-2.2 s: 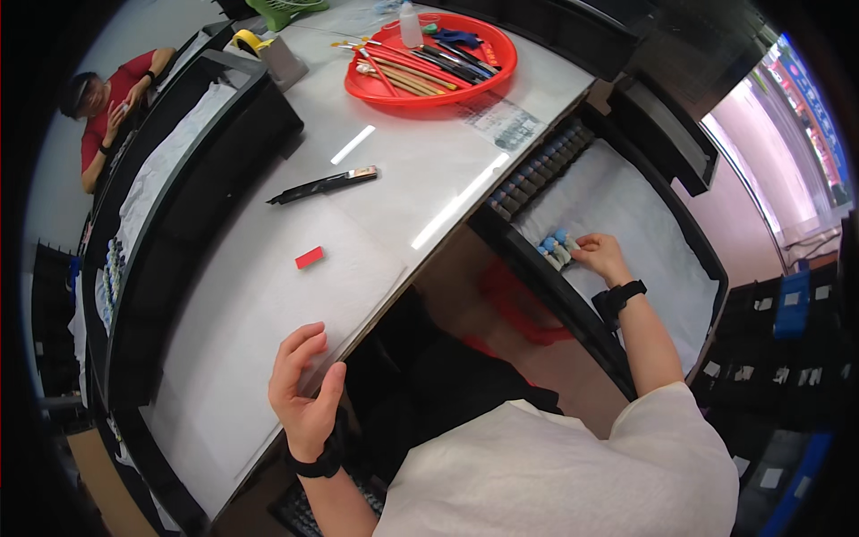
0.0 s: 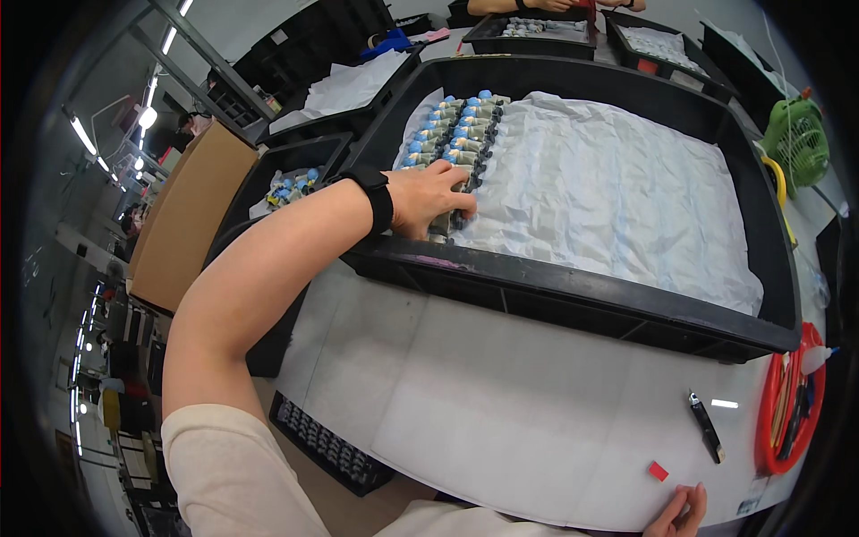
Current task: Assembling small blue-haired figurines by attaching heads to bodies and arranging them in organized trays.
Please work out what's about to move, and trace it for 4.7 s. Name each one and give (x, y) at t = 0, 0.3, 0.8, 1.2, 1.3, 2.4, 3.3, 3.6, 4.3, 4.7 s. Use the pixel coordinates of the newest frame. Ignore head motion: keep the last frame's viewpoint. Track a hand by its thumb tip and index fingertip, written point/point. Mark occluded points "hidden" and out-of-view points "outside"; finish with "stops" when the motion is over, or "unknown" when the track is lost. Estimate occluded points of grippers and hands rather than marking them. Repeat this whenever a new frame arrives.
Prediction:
bunch of blue-haired figurines: (450, 212) (449, 214) (415, 154) (476, 151) (590, 297) (656, 398) stops
bunch of blue-haired figurines: hidden hidden hidden hidden hidden (396, 209) (410, 212) (408, 208) (419, 208) (414, 202)
left hand: (423, 245)/(464, 213) (431, 246)/(457, 215) (406, 188)/(422, 155) (455, 195)/(489, 155) (530, 316)/(590, 298) (402, 213)/(425, 163) (390, 235)/(419, 198) (387, 235)/(410, 192) (411, 235)/(436, 189) (396, 223)/(421, 181)
right hand: (677, 497)/(696, 486) (678, 496)/(695, 485) (680, 493)/(690, 484) (667, 499)/(683, 489) (658, 500)/(680, 485) (679, 489)/(690, 475) (681, 489)/(690, 476) (682, 488)/(690, 475) (680, 487)/(689, 477) (675, 493)/(685, 480)

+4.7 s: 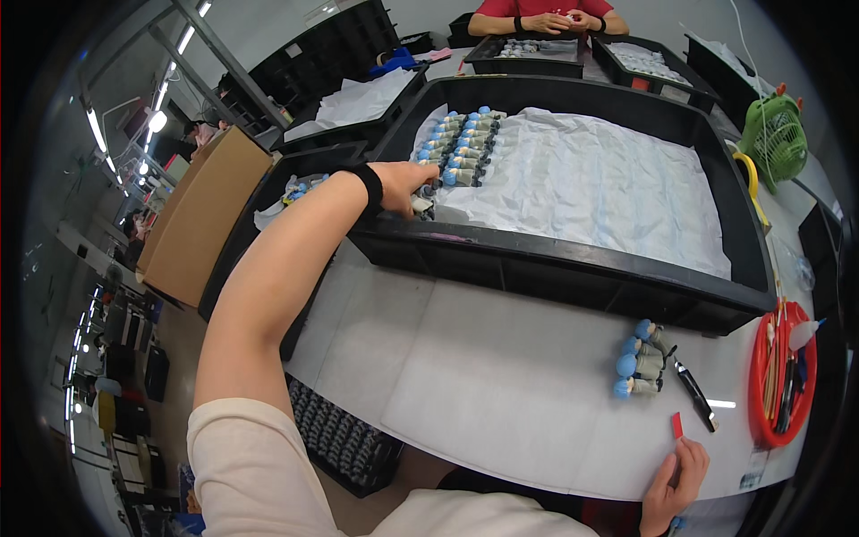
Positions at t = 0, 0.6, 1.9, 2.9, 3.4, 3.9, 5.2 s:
bunch of blue-haired figurines: (423, 200) (556, 369) (591, 359) stops
bunch of blue-haired figurines: (464, 165) (464, 165) (468, 165) (478, 262) (553, 354) (539, 347) (539, 347)
left hand: (407, 218)/(429, 183) (521, 350)/(577, 331) (449, 184)/(481, 155) (453, 275)/(496, 234) (531, 362)/(569, 333) (419, 183)/(458, 149) (410, 179)/(439, 157)

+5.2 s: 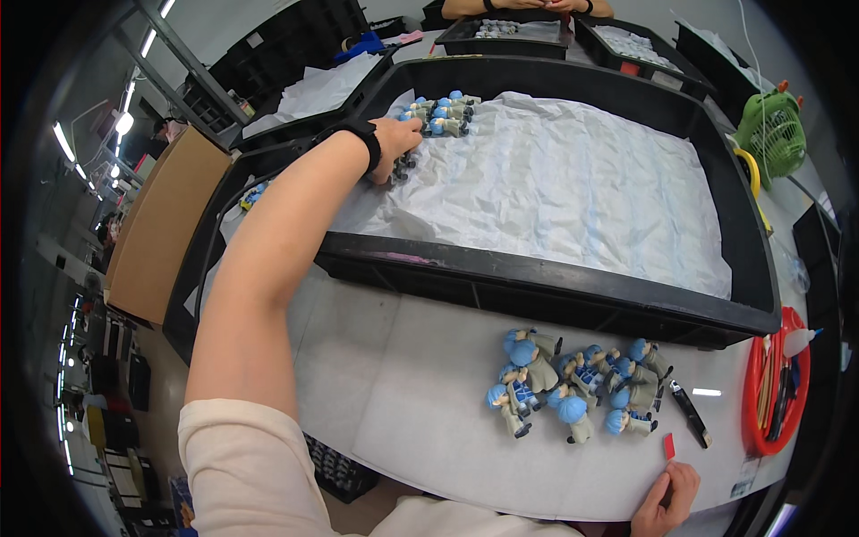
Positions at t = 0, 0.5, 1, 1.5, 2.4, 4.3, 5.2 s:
bunch of blue-haired figurines: (400, 158) (377, 120) (473, 382) (477, 374) (477, 374) (477, 374) hidden
bunch of blue-haired figurines: (451, 115) (451, 115) (451, 115) (451, 115) (451, 115) (618, 345) (583, 362)
bunch of blue-haired figurines: (417, 111) (417, 111) (417, 111) (417, 111) (417, 111) (425, 121) (477, 392)
left hand: (374, 176)/(407, 150) (365, 135)/(376, 112) (432, 399)/(442, 390) (397, 226)/(397, 195) (422, 185)/(427, 185) (410, 123)/(433, 93) (450, 433)/(478, 399)
right hand: (672, 475)/(674, 466) (668, 476)/(672, 468) (671, 473)/(673, 468) (675, 463)/(677, 459) (499, 112)/(490, 75) (623, 404)/(618, 333) (576, 383)/(567, 331)

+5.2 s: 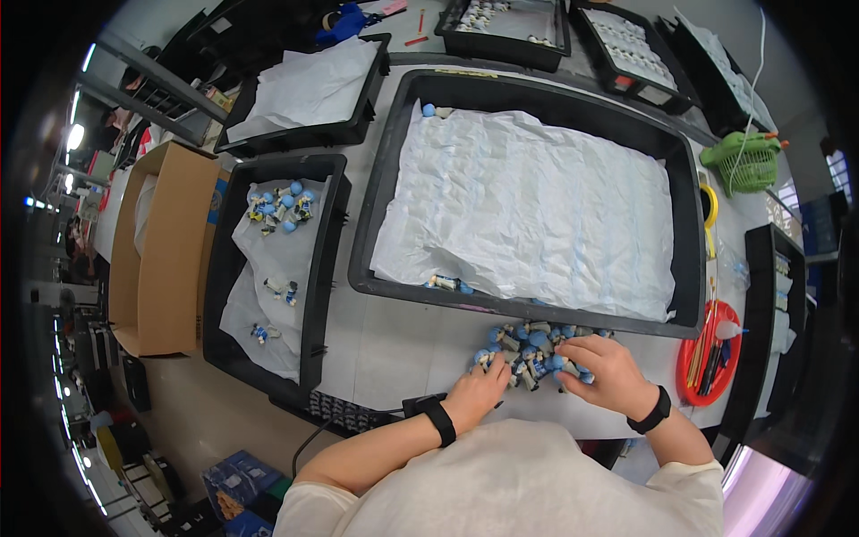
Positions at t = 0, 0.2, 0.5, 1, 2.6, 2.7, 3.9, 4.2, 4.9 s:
bunch of blue-haired figurines: (574, 365) (557, 361) hidden hidden hidden hidden hidden hidden hidden
blue-haired figurine: (436, 111) (436, 111) (436, 111) (434, 110) (586, 415) (584, 413) (572, 396) stops
left hand: (484, 391)/(501, 368) (482, 391)/(508, 365) (491, 404)/(511, 381) (497, 403)/(506, 377) (441, 459)/(438, 448) unknown
right hand: (568, 369)/(565, 343) (544, 249)/(536, 229) (452, 111)/(438, 100) (443, 111)/(436, 102) (601, 406)/(600, 387) (598, 404)/(597, 387) (563, 453)/(568, 445) unknown

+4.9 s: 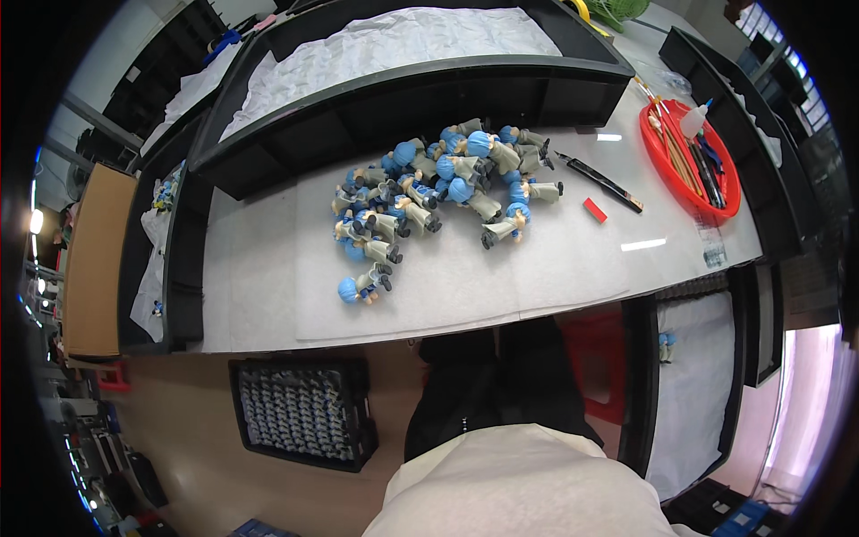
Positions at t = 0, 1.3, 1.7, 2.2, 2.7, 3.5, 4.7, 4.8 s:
blue-haired figurine: (364, 286) (364, 286) (364, 286) (364, 286) (364, 286) (364, 286) (462, 271) (469, 270)

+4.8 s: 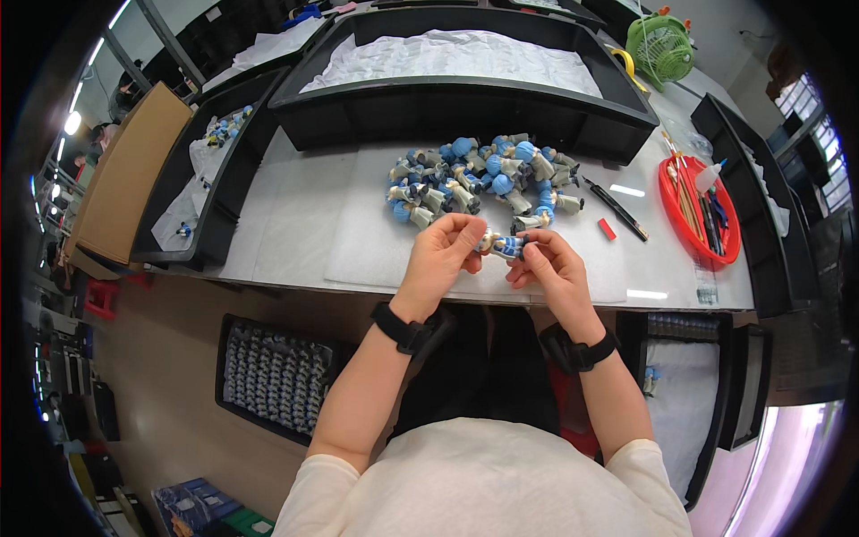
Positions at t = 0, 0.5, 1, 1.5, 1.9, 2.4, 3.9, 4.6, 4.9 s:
blue-haired figurine: (499, 246) (485, 227) (493, 227) (494, 236) (498, 238) (503, 261) (505, 258) (677, 386) (659, 384)
left hand: (478, 221)/(486, 225) (463, 210)/(482, 213) (467, 209)/(484, 212) (472, 216)/(487, 218) (475, 216)/(490, 217) (486, 233)/(499, 229) (487, 260)/(493, 229) (465, 245)/(474, 231) (463, 246)/(471, 232)
right hand: (530, 247)/(519, 234) (526, 361)/(524, 356) (495, 438)/(489, 434) (498, 438)/(503, 433) (468, 414)/(479, 413) (528, 261)/(510, 253) (514, 273)/(527, 256) (672, 391)/(678, 389) (658, 385)/(656, 386)

